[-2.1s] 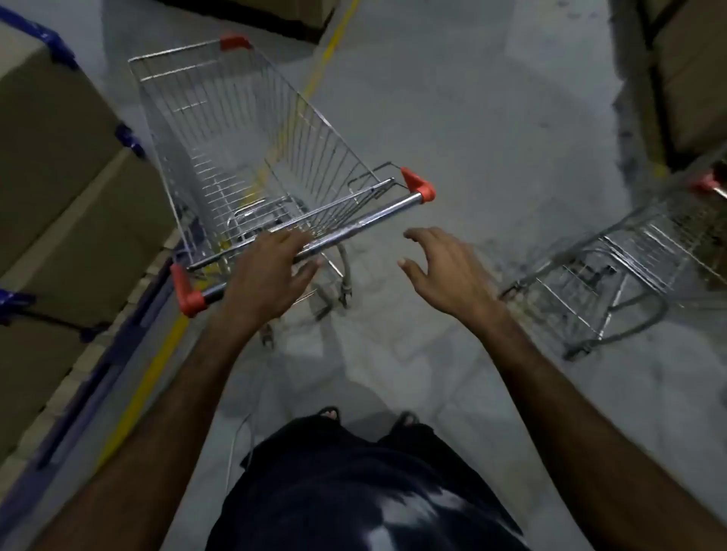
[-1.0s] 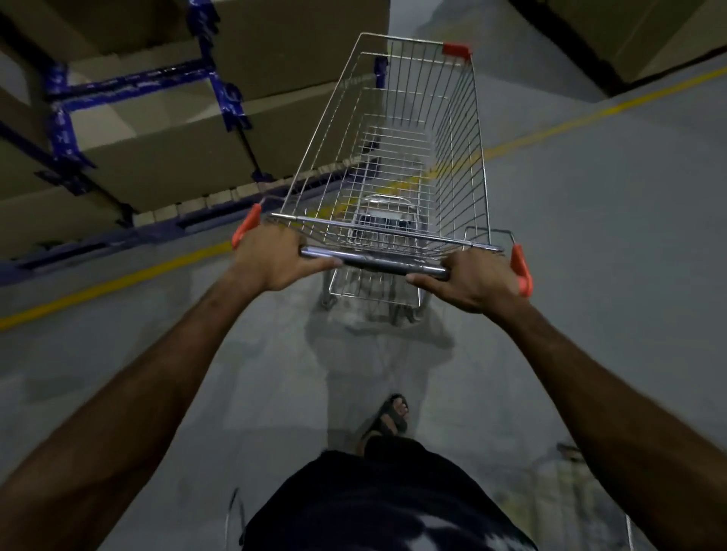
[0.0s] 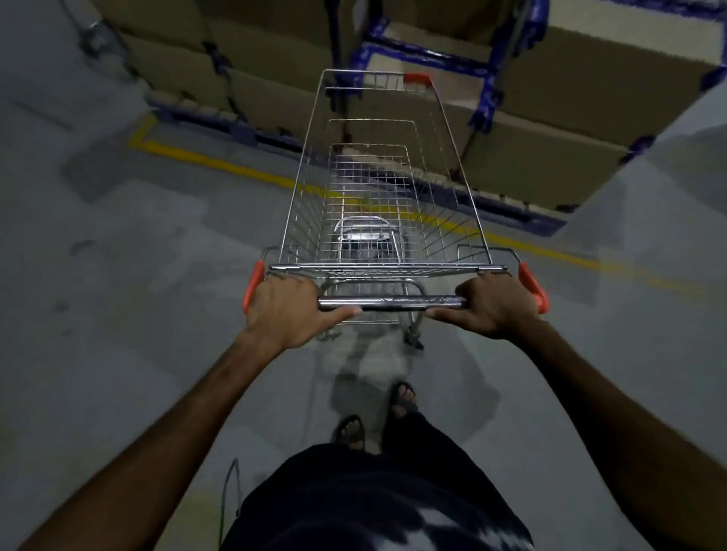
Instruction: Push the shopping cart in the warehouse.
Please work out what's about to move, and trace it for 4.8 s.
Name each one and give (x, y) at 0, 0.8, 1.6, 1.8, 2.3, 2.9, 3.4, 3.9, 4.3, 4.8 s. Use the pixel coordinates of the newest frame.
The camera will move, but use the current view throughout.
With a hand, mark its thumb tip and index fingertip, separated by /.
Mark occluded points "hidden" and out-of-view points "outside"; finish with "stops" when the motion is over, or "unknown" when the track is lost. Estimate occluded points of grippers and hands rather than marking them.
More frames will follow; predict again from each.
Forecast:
wire shopping cart with one red front corner: (375, 204) (165, 121) outside outside outside outside outside outside outside outside
left hand: (359, 308)/(301, 317) (211, 209)/(181, 259) (13, 91)/(7, 142) outside outside outside outside outside outside outside
right hand: (430, 309)/(475, 315) (261, 185)/(298, 175) (58, 70)/(108, 69) (23, 46)/(74, 48) outside outside outside outside outside outside

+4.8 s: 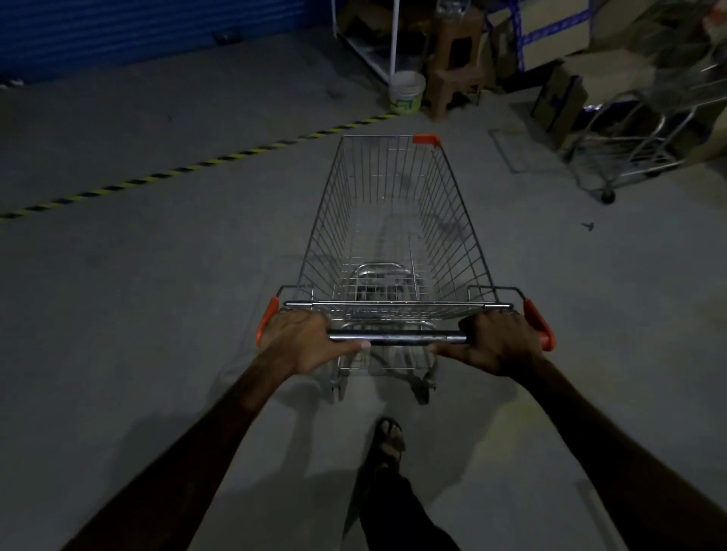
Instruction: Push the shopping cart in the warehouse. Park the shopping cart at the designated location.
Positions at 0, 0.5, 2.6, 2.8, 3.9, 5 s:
wire shopping cart with one red front corner: (389, 244) (366, 91) outside outside outside hidden
left hand: (370, 342)/(327, 344) (357, 164)/(322, 187) outside outside outside outside
right hand: (434, 345)/(480, 346) (399, 168)/(432, 176) outside outside outside outside/(483, 9)

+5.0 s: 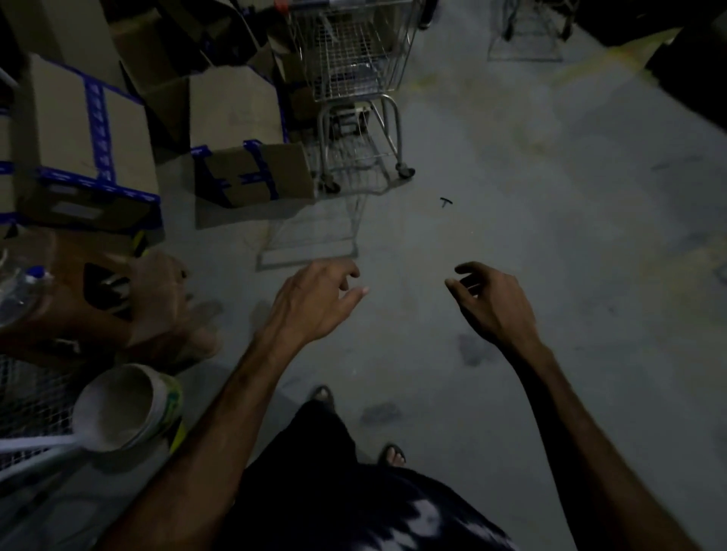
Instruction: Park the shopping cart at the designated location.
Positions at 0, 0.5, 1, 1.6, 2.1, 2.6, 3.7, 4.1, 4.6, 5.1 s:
wire shopping cart with barcode-labelled handle: (352, 68) (352, 68) (352, 68) outside outside outside (351, 61) (355, 106) (366, 211) (447, 394)
left hand: (365, 284)/(356, 273) (341, 144)/(334, 142) (331, 46)/(323, 49) outside/(327, 1) (343, 12)/(314, 15) (313, 30)/(292, 40) (265, 81)/(280, 79) (293, 103)/(317, 92) (325, 179)/(356, 167) (402, 290)/(441, 272)
right hand: (446, 276)/(455, 271) (400, 129)/(408, 130) (386, 36)/(394, 39) outside outside/(413, 14) (350, 21)/(381, 46) (260, 94)/(263, 138) (265, 118)/(247, 161) (281, 204)/(267, 229) (352, 318)/(318, 361)

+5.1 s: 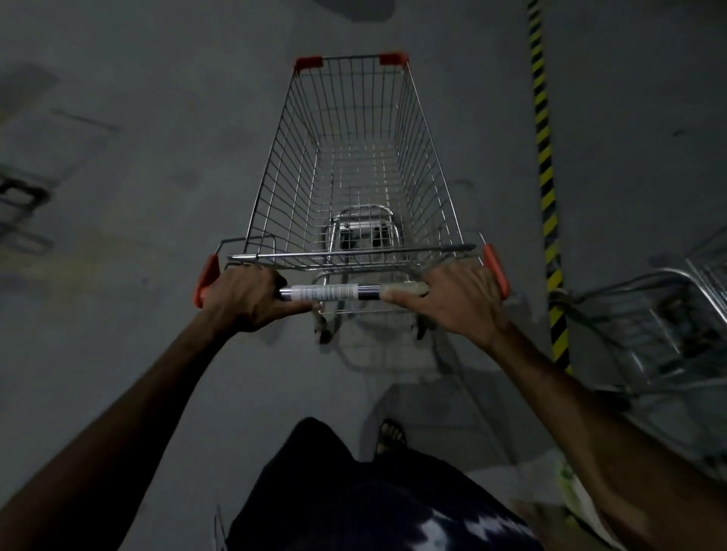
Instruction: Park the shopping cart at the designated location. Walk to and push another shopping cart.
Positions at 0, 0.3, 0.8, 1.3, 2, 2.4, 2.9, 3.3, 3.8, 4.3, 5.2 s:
wire shopping cart with barcode-labelled handle: (358, 187) (374, 107) outside outside outside outside outside outside outside outside hidden
left hand: (320, 303)/(271, 303) (340, 222)/(294, 221) (373, 112)/(339, 107) (450, 45)/(419, 42) outside outside outside outside outside outside outside
right hand: (385, 293)/(430, 301) (401, 217)/(439, 230) (420, 114)/(460, 136) (491, 50)/(521, 73) (603, 2)/(607, 46) outside/(657, 29) outside/(718, 9) outside outside outside outside

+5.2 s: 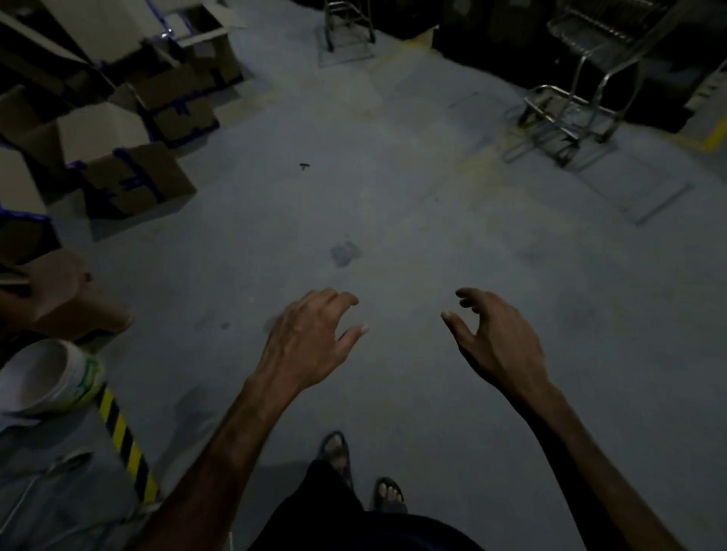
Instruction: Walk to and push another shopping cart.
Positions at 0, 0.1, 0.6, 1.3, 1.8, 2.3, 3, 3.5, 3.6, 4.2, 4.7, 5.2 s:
wire shopping cart with worn white handle sticker: (602, 57) (602, 57) (602, 57) (602, 57) (602, 57) (602, 57) (602, 57) (595, 51) (594, 56) (577, 51) (577, 75) (563, 124)
left hand: (362, 324)/(352, 303) (369, 299)/(359, 281) (404, 168)/(398, 163) (557, 78)/(555, 72) (629, 31)/(626, 27) (687, 3)/(686, 3) outside outside outside outside outside outside
right hand: (444, 309)/(458, 289) (448, 288)/(462, 272) (465, 168)/(479, 162) (602, 92)/(616, 94) (673, 37)/(685, 38) outside outside outside outside outside outside outside

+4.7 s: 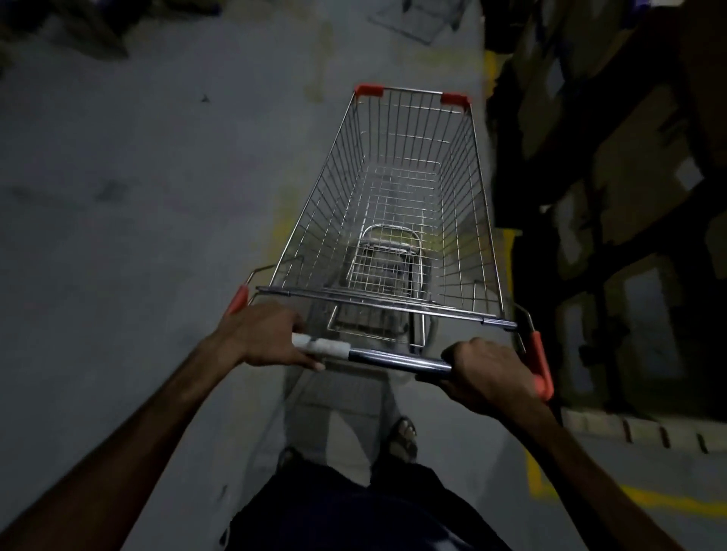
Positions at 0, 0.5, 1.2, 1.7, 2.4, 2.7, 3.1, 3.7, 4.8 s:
wire shopping cart with worn white handle sticker: (392, 227) (244, 257) outside outside outside outside outside outside outside
left hand: (330, 362)/(282, 341) (168, 458)/(142, 451) outside outside outside outside outside outside outside
right hand: (418, 373)/(454, 369) (280, 390)/(305, 381) outside outside outside outside outside outside outside

